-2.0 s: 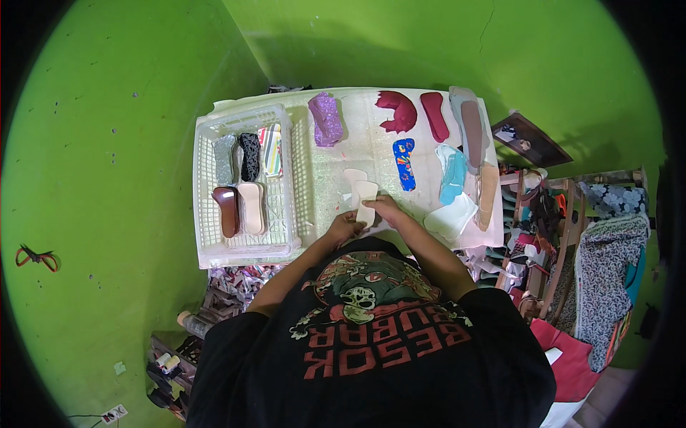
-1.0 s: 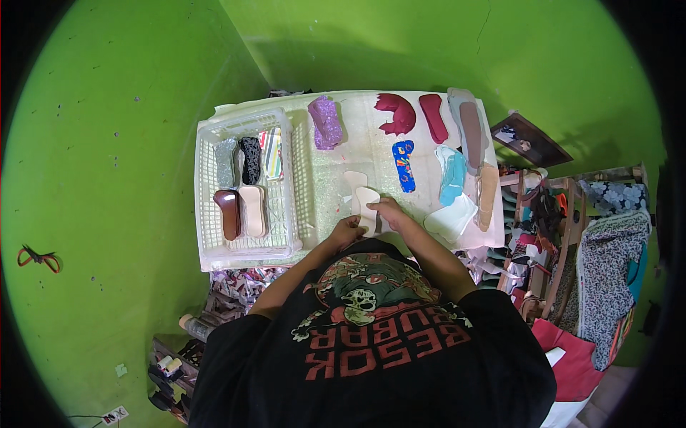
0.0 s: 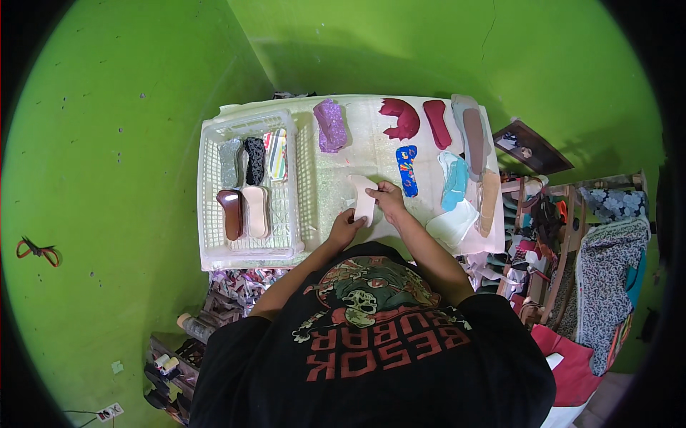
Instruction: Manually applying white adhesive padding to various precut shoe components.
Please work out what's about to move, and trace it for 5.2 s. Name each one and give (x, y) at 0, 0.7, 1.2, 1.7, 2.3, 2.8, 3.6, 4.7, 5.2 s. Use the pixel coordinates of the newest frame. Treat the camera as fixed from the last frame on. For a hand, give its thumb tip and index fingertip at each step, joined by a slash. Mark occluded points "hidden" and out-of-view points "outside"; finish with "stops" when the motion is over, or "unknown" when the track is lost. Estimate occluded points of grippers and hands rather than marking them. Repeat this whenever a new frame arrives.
cream shoe strap piece: (366, 202) (371, 203) (372, 207) (361, 205) (285, 175) (253, 201) (265, 206) (256, 211) (256, 211)
left hand: (366, 218)/(365, 216) (369, 223)/(365, 223) (369, 227)/(366, 229) (358, 226)/(356, 227) (280, 203)/(275, 200) (260, 228)/(254, 224) (269, 230)/(269, 228) (310, 194)/(305, 198) (352, 221)/(353, 213)
right hand: (367, 190)/(371, 189) (377, 187)/(378, 190) (378, 189)/(381, 196) (367, 190)/(370, 192) (303, 154)/(303, 152) (262, 179)/(264, 177) (270, 191)/(272, 188) (312, 169)/(318, 176) (374, 210)/(375, 210)

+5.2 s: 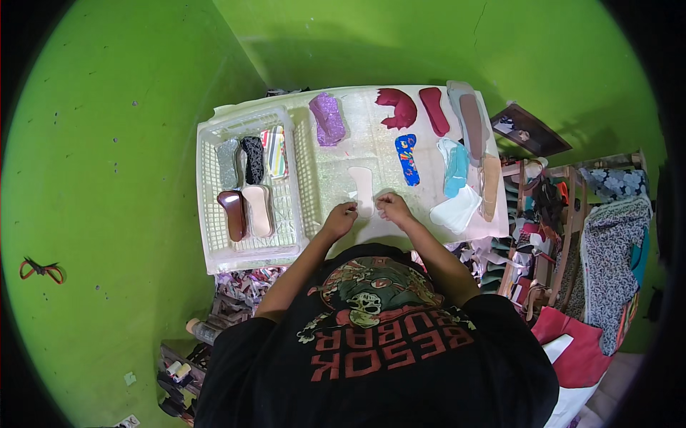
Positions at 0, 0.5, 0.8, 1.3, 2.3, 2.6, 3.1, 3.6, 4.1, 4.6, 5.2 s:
cream shoe strap piece: (363, 189) (362, 189) (361, 188) (364, 191) (374, 194) (377, 194) (365, 201) (347, 197) (299, 185) (257, 201) (263, 205)
left hand: (355, 214)/(355, 206) (365, 217)/(361, 206) (364, 218)/(364, 211) (360, 216)/(358, 206) (373, 216)/(371, 213) (375, 217)/(371, 216) (370, 221)/(372, 214) (351, 220)/(353, 219) (307, 208)/(312, 208) (263, 223)/(250, 216) (269, 228)/(257, 218)
right hand: (376, 201)/(377, 201) (368, 205)/(370, 203) (364, 206)/(368, 201) (369, 201)/(369, 196) (372, 168)/(370, 168) (375, 170)/(375, 168) (360, 178)/(358, 177) (346, 177)/(344, 176) (305, 165)/(302, 163) (263, 181)/(266, 178) (271, 188)/(272, 184)

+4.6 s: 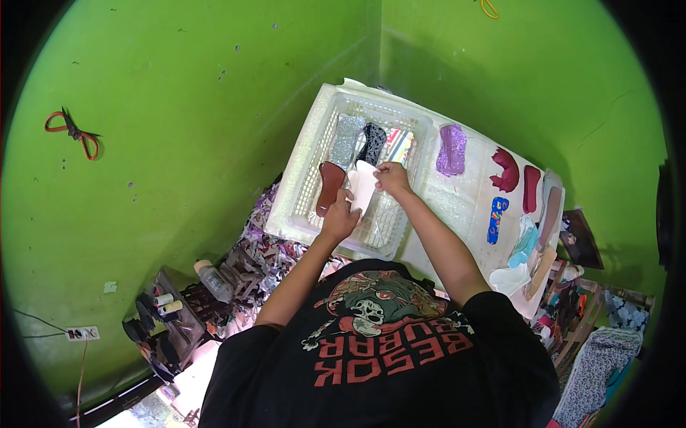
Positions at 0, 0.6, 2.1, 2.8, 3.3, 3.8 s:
left hand: (360, 212)/(350, 199) (359, 219)/(350, 203) (448, 218)/(450, 215) (470, 249)/(473, 244) (469, 256)/(473, 248) (478, 283)/(490, 270)
right hand: (374, 173)/(376, 171) (369, 181)/(372, 178) (446, 218)/(448, 223) (475, 247)/(476, 252) (476, 252)/(478, 253) (497, 279)/(514, 284)

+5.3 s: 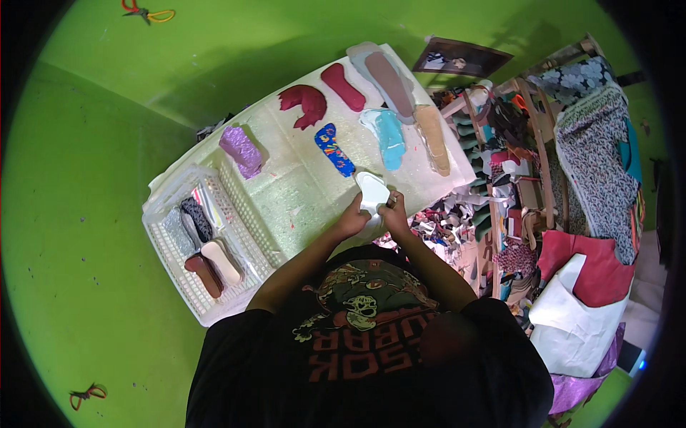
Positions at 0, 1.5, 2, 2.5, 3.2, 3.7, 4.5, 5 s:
stack of white shoe pieces: (372, 194) (319, 199) (325, 209) stops
left hand: (370, 216)/(367, 188) (320, 218)/(309, 203) (323, 219)/(311, 203) (313, 214)/(297, 202) (321, 219)/(307, 196) (319, 219)/(300, 196) (310, 210)/(307, 208) (307, 219)/(309, 219)
right hand: (378, 208)/(387, 192) (323, 210)/(328, 205) (325, 215)/(327, 209) (325, 205)/(327, 204) (318, 188)/(320, 182) (328, 182)/(328, 177) (328, 179)/(330, 177) (313, 171)/(313, 172)

